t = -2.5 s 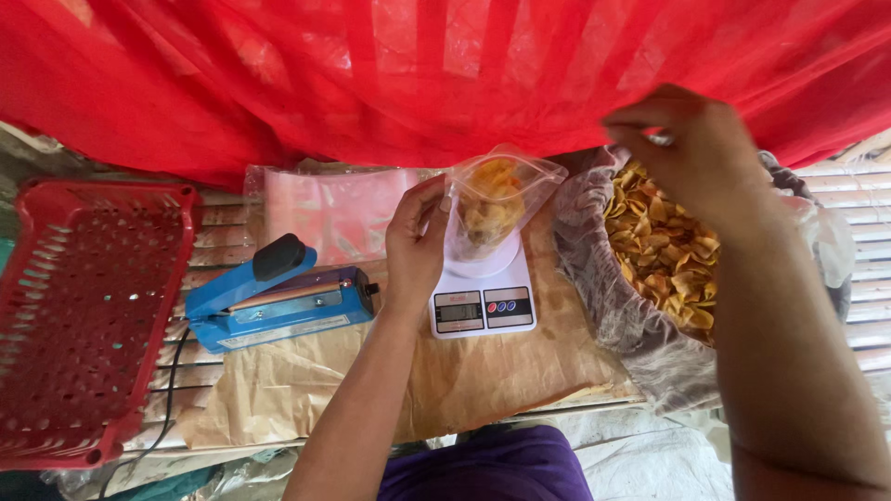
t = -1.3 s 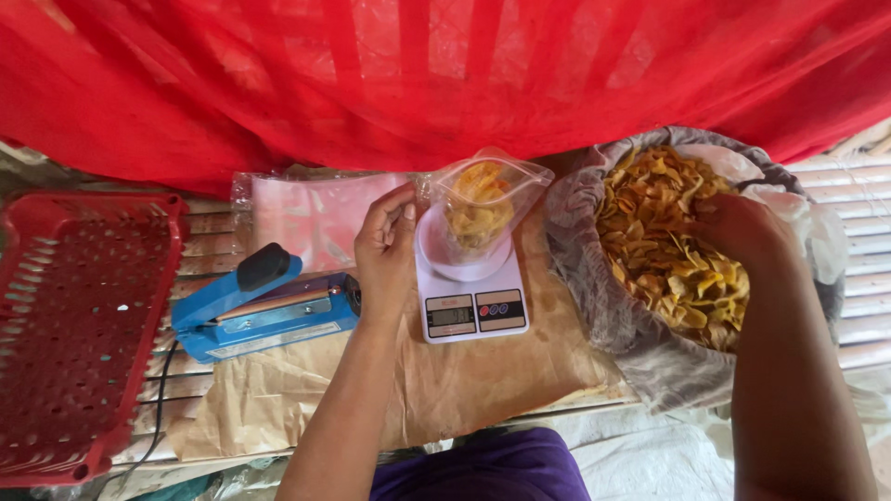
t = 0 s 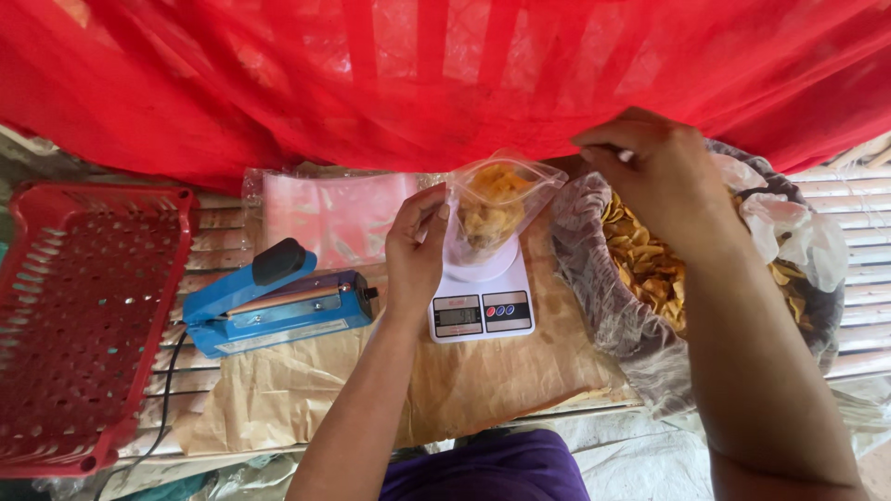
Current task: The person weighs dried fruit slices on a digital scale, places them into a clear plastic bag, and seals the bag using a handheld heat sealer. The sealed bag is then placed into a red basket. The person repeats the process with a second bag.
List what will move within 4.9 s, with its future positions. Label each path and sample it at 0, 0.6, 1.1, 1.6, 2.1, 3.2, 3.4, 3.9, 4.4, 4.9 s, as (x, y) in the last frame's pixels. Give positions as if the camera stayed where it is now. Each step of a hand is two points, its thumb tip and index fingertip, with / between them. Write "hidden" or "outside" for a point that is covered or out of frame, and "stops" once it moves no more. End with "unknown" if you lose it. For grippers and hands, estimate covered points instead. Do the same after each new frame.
right hand: (589, 153)/(589, 137) (683, 255)/(686, 241) (671, 228)/(681, 220) (534, 164)/(542, 153) (605, 136)/(602, 122) (683, 239)/(679, 221) (660, 241)/(657, 223) (562, 199)/(555, 175) (564, 197)/(554, 179) (556, 203)/(554, 179)

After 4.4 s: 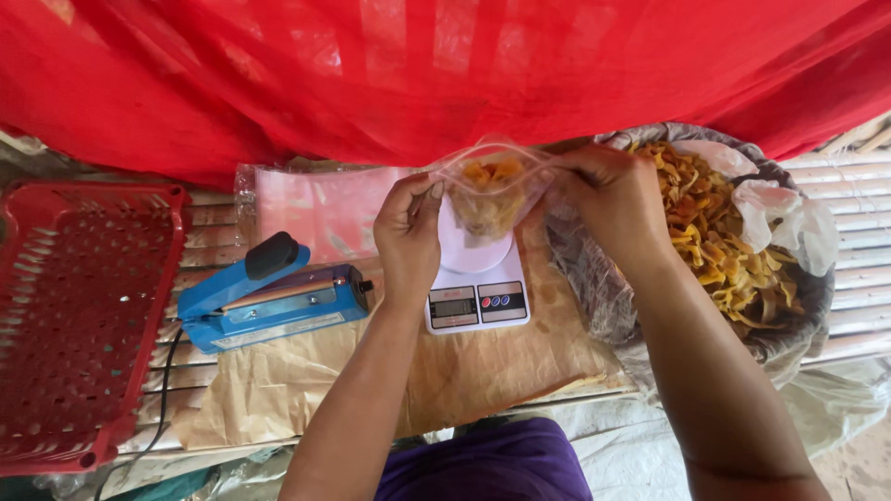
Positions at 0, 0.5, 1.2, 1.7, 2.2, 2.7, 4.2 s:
left hand: (439, 188)/(438, 180) (434, 195)/(433, 185) (426, 231)/(431, 220) (434, 229)/(435, 221) (432, 233)/(434, 223) (441, 231)/(440, 213) (429, 212)/(430, 190)
right hand: (547, 185)/(536, 168) (541, 192)/(538, 169) (509, 227)/(515, 220) (517, 236)/(518, 233) (519, 228)/(515, 216) (628, 220)/(629, 207) (657, 172)/(662, 161)

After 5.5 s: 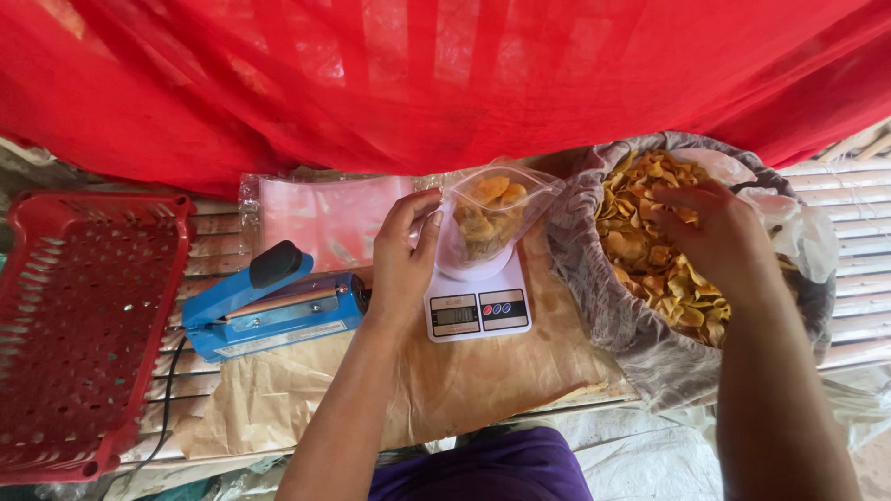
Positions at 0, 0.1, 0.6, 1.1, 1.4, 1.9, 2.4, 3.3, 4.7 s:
clear plastic zip bag of dried fruit slices: (491, 214) (490, 215) (487, 222) (489, 224) (491, 225) (502, 226) (493, 233) (495, 223) (496, 233)
left hand: (437, 215)/(437, 194) (444, 213)/(439, 189) (460, 196)/(463, 175) (452, 194)/(460, 182) (457, 197)/(465, 184) (515, 230)/(471, 143) (503, 215)/(471, 142) (489, 214)/(494, 159) (496, 207)/(498, 195)
right hand: (653, 215)/(658, 191) (611, 206)/(613, 177) (490, 227)/(487, 190) (504, 198)/(511, 191) (511, 198)/(511, 191) (535, 213)/(531, 168) (533, 202)/(523, 187) (539, 208)/(539, 162) (523, 200)/(518, 188)

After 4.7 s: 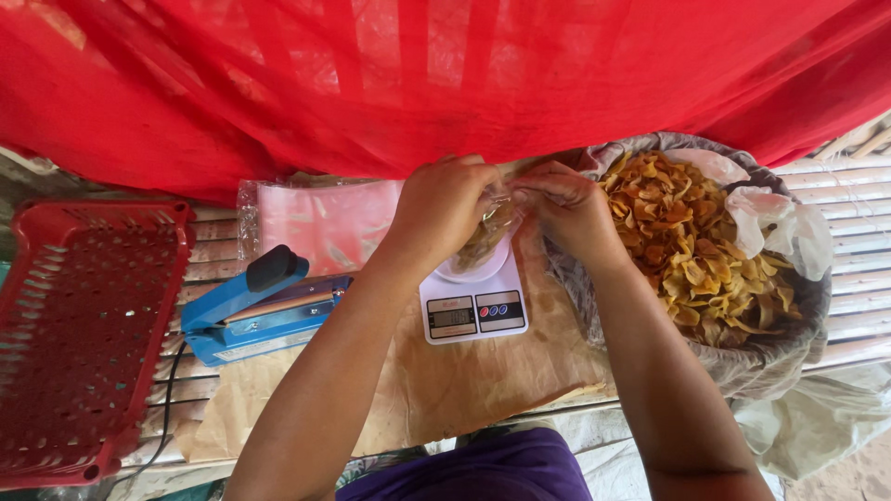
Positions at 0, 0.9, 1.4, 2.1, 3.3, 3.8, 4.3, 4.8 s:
clear plastic zip bag of dried fruit slices: (490, 230) (508, 229) (526, 243) (535, 240) (521, 258) (524, 251) (505, 242) (523, 215)
left hand: (489, 203)/(491, 192) (504, 200)/(500, 188) (523, 195)/(531, 166) (506, 208)/(502, 199) (500, 224)/(471, 213) (484, 208)/(469, 203) (462, 175)/(478, 195) (504, 244)/(491, 190)
right hand: (516, 197)/(511, 184) (526, 194)/(529, 186) (542, 196)/(542, 190) (560, 198)/(565, 192) (551, 221)/(554, 213) (559, 217)/(562, 210) (552, 189)/(540, 185) (581, 156)/(561, 159)

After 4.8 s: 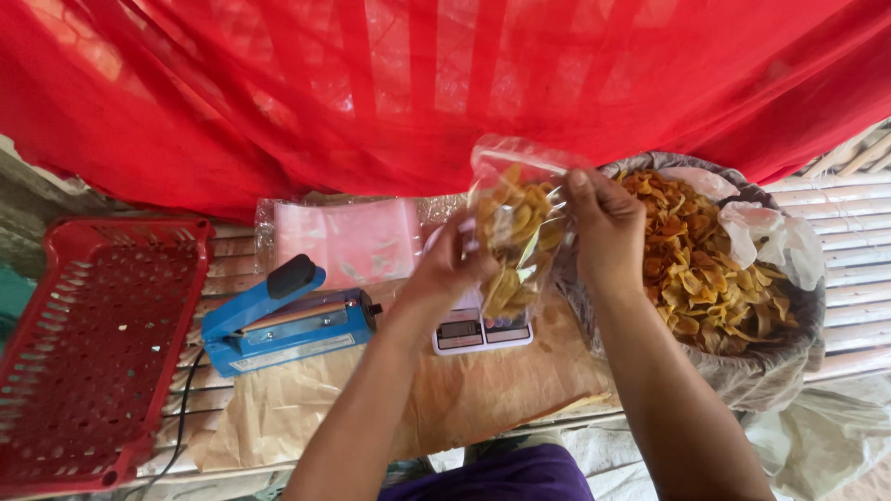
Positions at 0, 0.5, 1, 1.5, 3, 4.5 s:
clear plastic zip bag of dried fruit slices: (518, 231) (553, 194) (570, 218) (532, 189) (498, 250) (500, 252)
left hand: (500, 259)/(487, 207) (469, 252)/(479, 256) (493, 266)/(485, 272) (445, 261)/(460, 245) (472, 196)/(480, 190) (453, 218)/(473, 214)
right hand: (573, 174)/(554, 177) (630, 155)/(617, 155) (653, 171)/(624, 156) (609, 171)/(593, 168) (546, 201)/(536, 193) (549, 211)/(536, 207)

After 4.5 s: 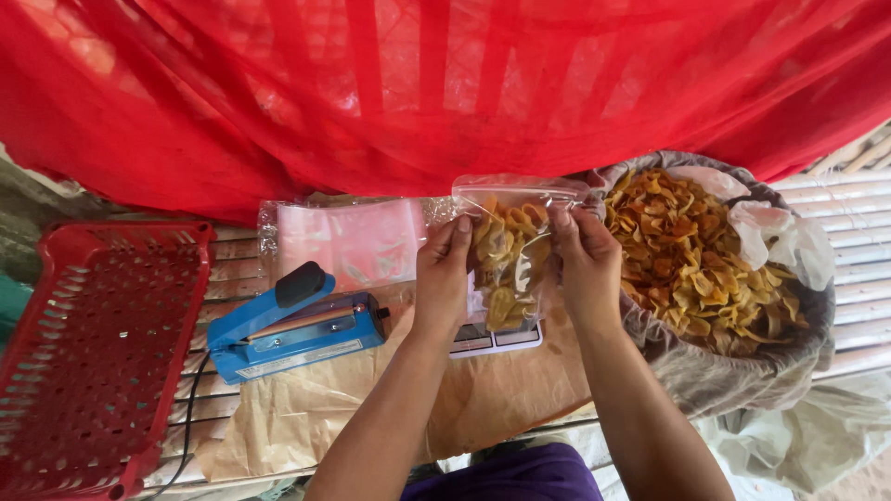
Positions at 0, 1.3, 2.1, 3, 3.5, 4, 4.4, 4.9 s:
clear plastic zip bag of dried fruit slices: (511, 256) (518, 278) (504, 288) (554, 234) (591, 265) (621, 301) (557, 255) (489, 302)
left hand: (463, 223)/(483, 219) (464, 214)/(483, 229) (451, 225)/(469, 226) (459, 288)/(469, 283) (542, 332)/(532, 339) (562, 362)/(567, 332) (471, 289)/(481, 286) (482, 287)/(466, 258)
right hand: (560, 215)/(546, 211) (570, 207)/(556, 214) (559, 218)/(550, 231) (619, 191)/(591, 179) (672, 211)/(646, 211) (690, 212)/(668, 238) (636, 179)/(614, 188) (540, 232)/(531, 241)

